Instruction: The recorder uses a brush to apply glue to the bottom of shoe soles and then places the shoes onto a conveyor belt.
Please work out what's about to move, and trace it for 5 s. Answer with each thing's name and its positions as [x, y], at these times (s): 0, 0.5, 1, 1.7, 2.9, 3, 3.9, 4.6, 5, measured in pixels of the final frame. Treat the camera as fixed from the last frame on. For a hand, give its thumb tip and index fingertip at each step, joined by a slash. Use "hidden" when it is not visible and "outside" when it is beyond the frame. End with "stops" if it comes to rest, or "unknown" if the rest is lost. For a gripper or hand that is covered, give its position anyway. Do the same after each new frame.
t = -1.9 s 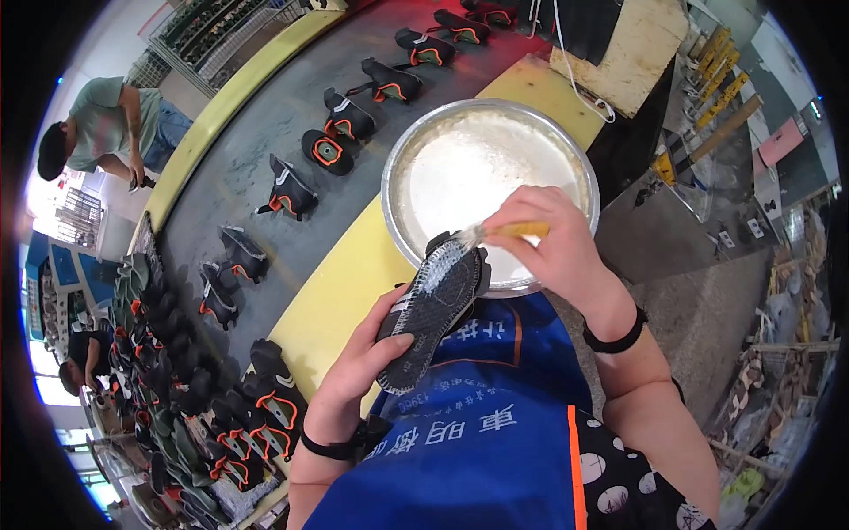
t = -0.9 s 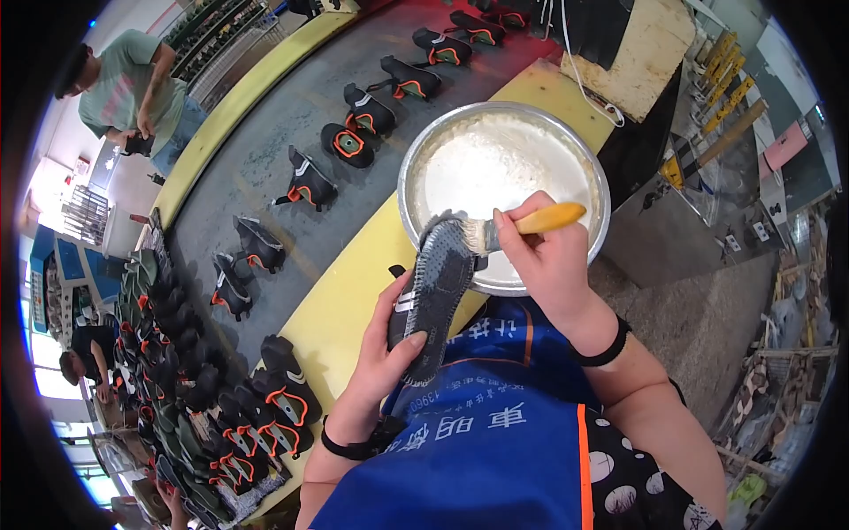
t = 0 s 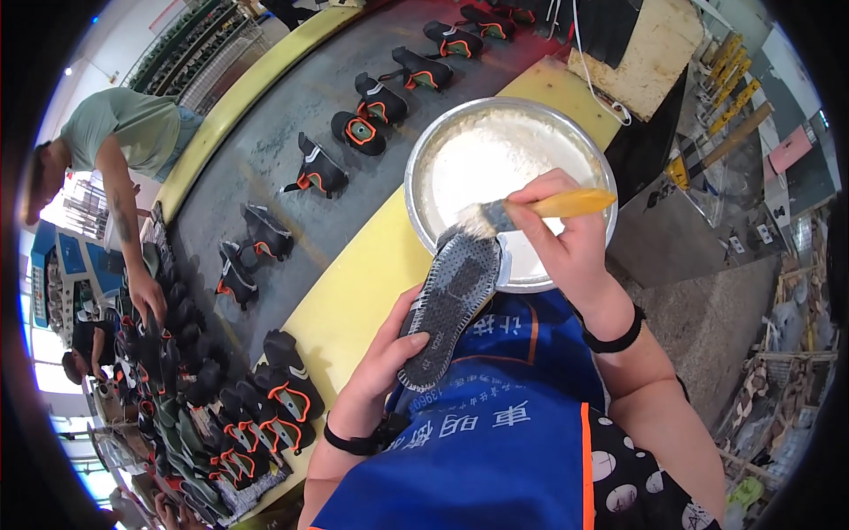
yellow-handled glue brush: [531, 209] [492, 289] [559, 213] [566, 233] [606, 193] [606, 192] [596, 192] [582, 202] [601, 194]
black shoe with orange trim: [448, 305] [440, 311] [332, 308] [341, 330] [278, 276] [266, 276] [225, 290] [225, 283] [225, 283]
black shoe with orange trim: hidden hidden hidden hidden hidden hidden hidden [173, 337] [363, 344]
left hand: [425, 337]/[430, 283] [423, 340]/[434, 291] [340, 335]/[315, 303] [368, 367]/[335, 370] [266, 319]/[285, 311] [252, 315]/[272, 308] [218, 316]/[214, 318] [185, 333]/[169, 330] [360, 299]/[334, 291]
right hand: [514, 206]/[523, 201] [476, 301]/[476, 285] [546, 206]/[553, 213] [563, 217]/[565, 229] [600, 188]/[597, 171] [599, 188]/[596, 171] [593, 189]/[589, 172] [582, 205]/[578, 190] [599, 189]/[598, 178]

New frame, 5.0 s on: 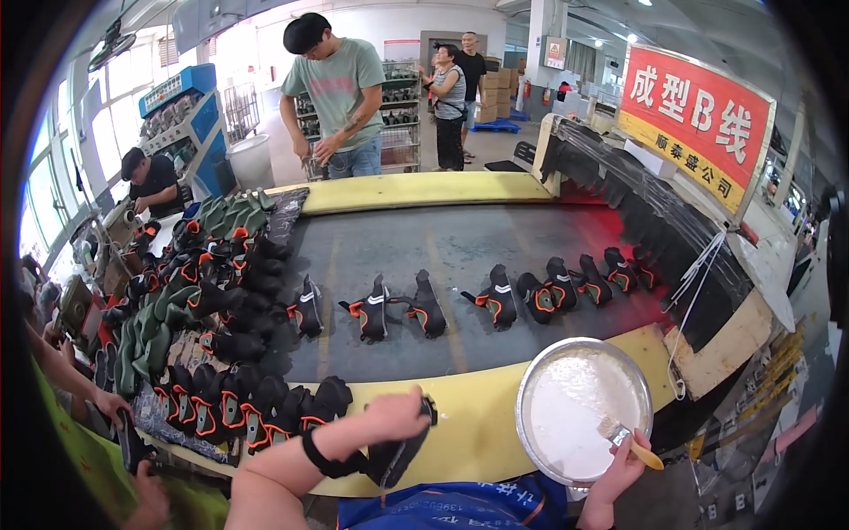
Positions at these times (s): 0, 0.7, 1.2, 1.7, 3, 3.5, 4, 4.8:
yellow-handled glue brush: [629, 443] [610, 429] [614, 422] [588, 454] [591, 433] [580, 440] [559, 457] [617, 440]
black shoe with orange trim: [401, 444] [412, 439] [484, 442] [521, 453] [507, 448] [503, 440] [494, 457] [394, 421]
left hand: [428, 416]/[410, 396] [402, 470]/[392, 421] [457, 460]/[471, 423] [507, 454]/[515, 436] [481, 465]/[497, 426] [477, 460]/[491, 415] [475, 463]/[496, 442] [397, 460]/[366, 426]
right hand: [630, 438]/[633, 431] [602, 428]/[605, 426] [604, 421]/[608, 421] [578, 454]/[584, 447] [582, 424]/[584, 435] [569, 431]/[572, 443] [553, 456]/[560, 445] [624, 434]/[619, 433]

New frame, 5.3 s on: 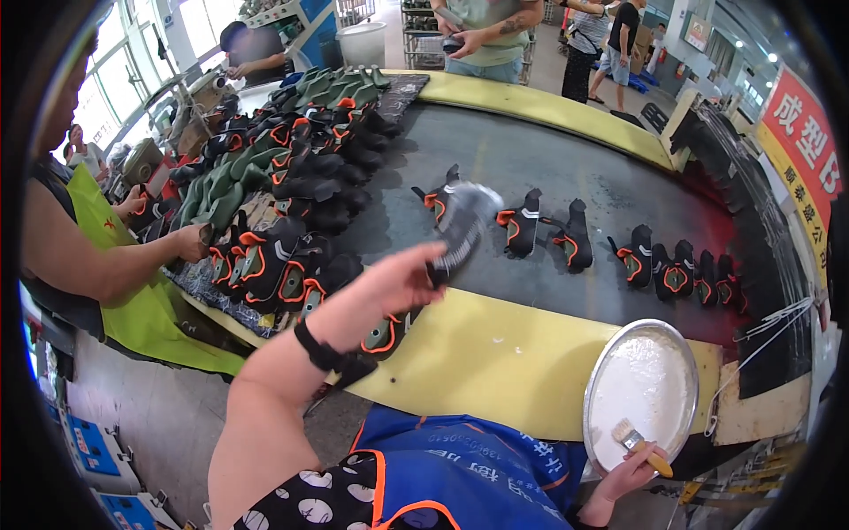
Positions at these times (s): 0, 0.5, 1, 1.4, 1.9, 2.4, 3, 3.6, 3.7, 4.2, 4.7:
yellow-handled glue brush: [641, 448] [639, 448] [640, 449] [647, 451] [678, 449] [639, 432] [657, 437] [659, 448] [670, 464] [663, 434] [636, 460]
black shoe with orange trim: [460, 232] [396, 188] [408, 188] stops
black shoe with orange trim: [386, 331] [386, 331] [386, 331] [443, 335] [476, 377] [479, 368] [480, 367] [493, 358] [498, 358] [574, 388] [583, 427]
left hand: [437, 248]/[442, 260] [406, 193]/[398, 195] [414, 224]/[408, 221] [435, 361]/[418, 334] [473, 385]/[460, 330] [458, 398]/[471, 345] [456, 396]/[469, 345] [471, 375]/[478, 346] [471, 369]/[479, 359] [527, 398]/[550, 374] [560, 424]/[572, 405]
right hand: [653, 446]/[646, 448] [650, 445]/[644, 447] [652, 445]/[645, 449] [659, 450]/[654, 449] [689, 450]/[687, 437] [635, 426]/[640, 428] [653, 428]/[659, 427] [655, 438]/[659, 440] [666, 446]/[672, 448] [661, 429]/[667, 430] [623, 454]/[640, 445]

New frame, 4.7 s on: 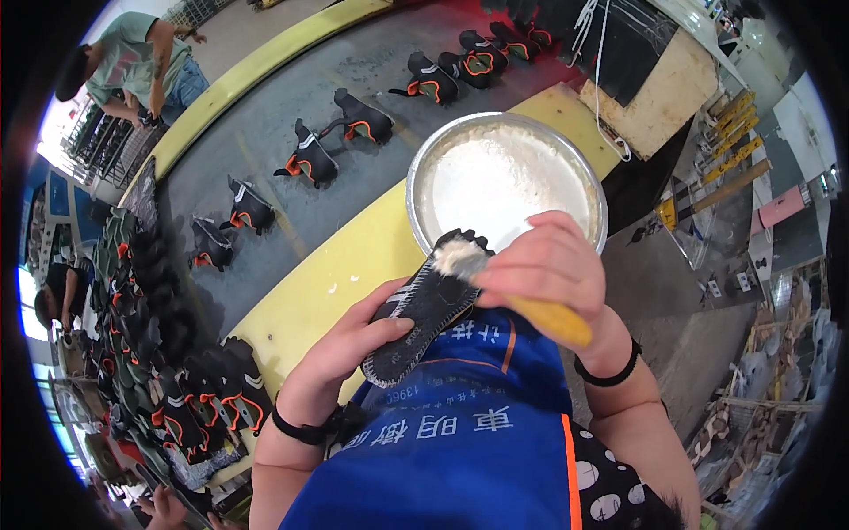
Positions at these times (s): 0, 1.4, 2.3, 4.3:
yellow-handled glue brush: [511, 291] [505, 266] [477, 287] [553, 245]
black shoe with orange trim: [424, 307] [404, 299] [408, 335] [192, 267]
left hand: [406, 323]/[418, 285] [390, 332]/[388, 279] [382, 338]/[409, 310] [204, 263]/[208, 272]
right hand: [492, 296]/[490, 277] [479, 255]/[493, 268] [450, 293]/[459, 273] [554, 233]/[555, 240]

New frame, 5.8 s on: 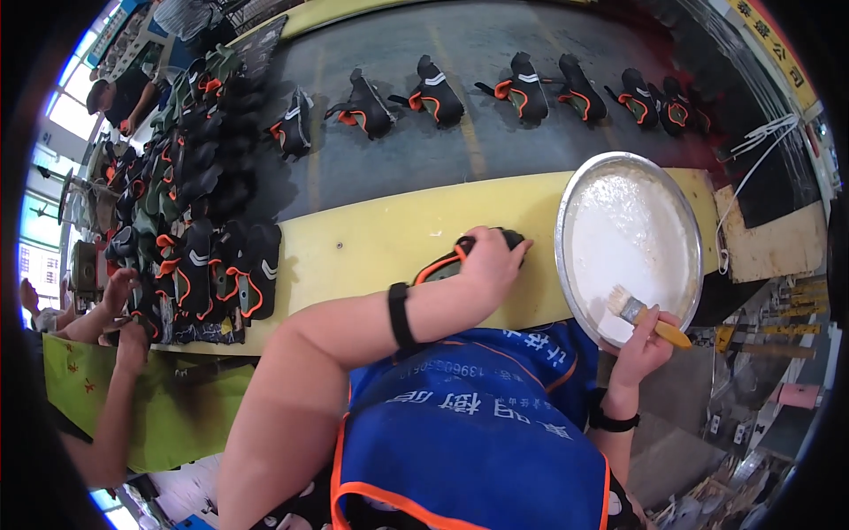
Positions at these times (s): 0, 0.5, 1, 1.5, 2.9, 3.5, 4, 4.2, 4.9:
yellow-handled glue brush: [647, 318] [645, 321] [648, 321] [646, 322] [646, 317] [670, 302] [654, 282] [697, 299] [681, 326]
black shoe with orange trim: [464, 258] [347, 228] [484, 236] [354, 192] [579, 248] stops
black shoe with orange trim: hidden hidden hidden hidden [196, 148] [366, 279] [373, 281] [365, 281] [579, 310]
left hand: [494, 273]/[521, 242] [365, 252]/[366, 208] [506, 253]/[528, 228] [376, 210]/[372, 173] [213, 162]/[203, 151] [364, 228]/[351, 220] [379, 321]/[341, 270] [359, 304]/[338, 265] [566, 313]/[574, 276]
right hand: [652, 311]/[649, 318] [651, 315]/[648, 320] [653, 315]/[649, 317] [651, 316]/[649, 320] [653, 309]/[650, 315] [671, 294]/[673, 294] [647, 276]/[655, 279] [686, 286]/[694, 287] [670, 318]/[686, 314]

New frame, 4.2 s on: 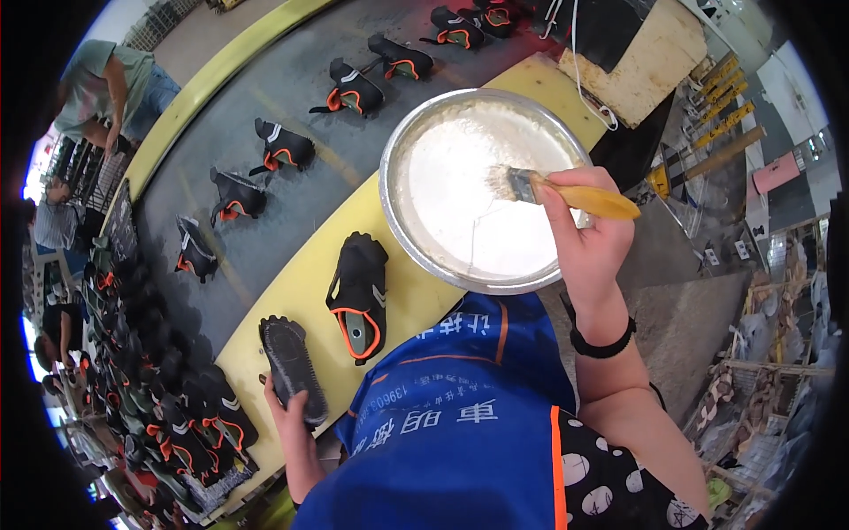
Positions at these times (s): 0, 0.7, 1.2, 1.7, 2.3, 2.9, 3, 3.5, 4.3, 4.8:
yellow-handled glue brush: [560, 193] [556, 236] [548, 230] [538, 221] [538, 246] [532, 255] [545, 220] [536, 233] [538, 224] [542, 219]
black shoe with orange trim: [293, 370] [455, 296] [453, 290] [450, 297] [430, 261] [428, 262] [435, 272] [427, 289] [244, 348] [184, 283]
left hand: [297, 392]/[268, 370] [406, 315]/[416, 265] [399, 309]/[417, 262] [398, 327]/[416, 264] [403, 313]/[387, 237] [404, 314]/[380, 235] [403, 325]/[386, 239] [387, 338]/[392, 254] [281, 379]/[248, 380] [201, 281]/[202, 295]
right hand: [536, 190]/[548, 183] [537, 237]/[551, 221] [525, 242]/[537, 227] [520, 214]/[533, 215] [523, 229]/[537, 243] [513, 242]/[527, 253] [527, 205]/[540, 220] [516, 229]/[531, 232] [542, 217]/[534, 212] [546, 212]/[540, 209]

